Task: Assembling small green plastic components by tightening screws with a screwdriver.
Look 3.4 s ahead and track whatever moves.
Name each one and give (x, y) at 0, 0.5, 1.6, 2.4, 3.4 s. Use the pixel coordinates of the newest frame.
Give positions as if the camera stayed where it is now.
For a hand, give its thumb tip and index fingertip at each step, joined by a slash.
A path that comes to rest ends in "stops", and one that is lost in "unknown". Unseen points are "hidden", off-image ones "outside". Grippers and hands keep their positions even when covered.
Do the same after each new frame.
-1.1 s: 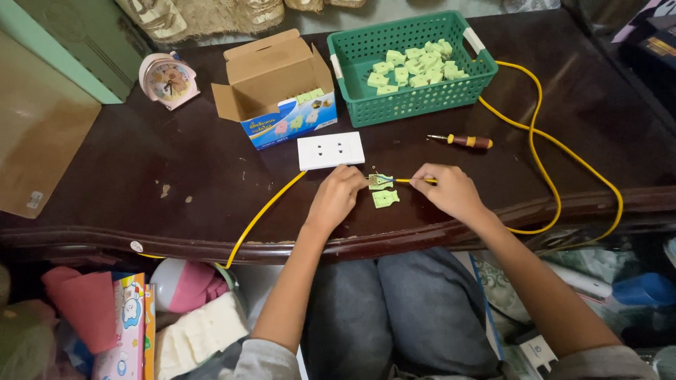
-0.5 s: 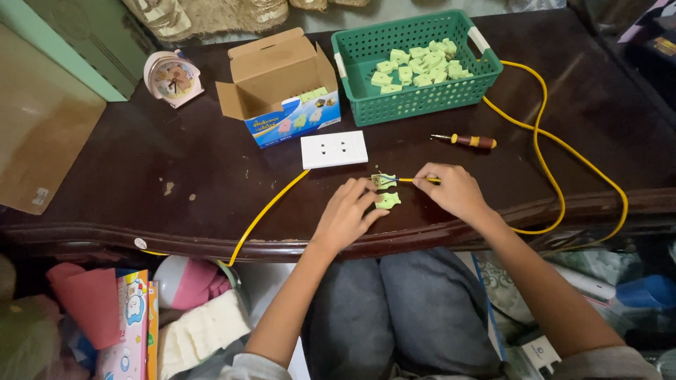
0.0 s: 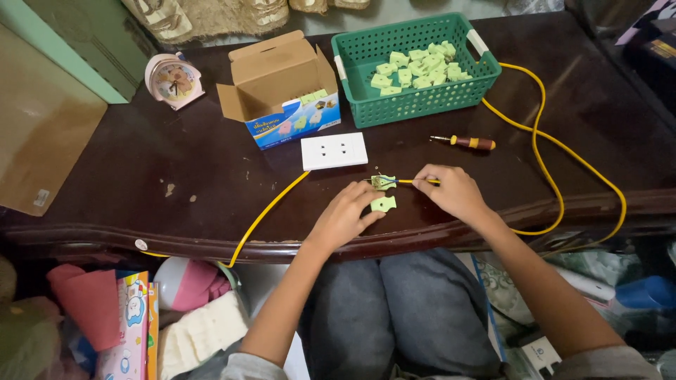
green plug body with metal prongs: (383, 182) (387, 182) (401, 168) (381, 168) (368, 154)
green plastic plug cover: (383, 204) (388, 181) (402, 165) (381, 166) (366, 154)
left hand: (384, 213)/(384, 197) (385, 189)/(385, 178) (386, 181)/(376, 170) (380, 171)/(369, 169) (373, 160)/(366, 151)
right hand: (416, 182)/(413, 180) (416, 182)/(415, 182) (406, 173)/(408, 167) (388, 172)/(386, 168) (376, 185)/(372, 162)

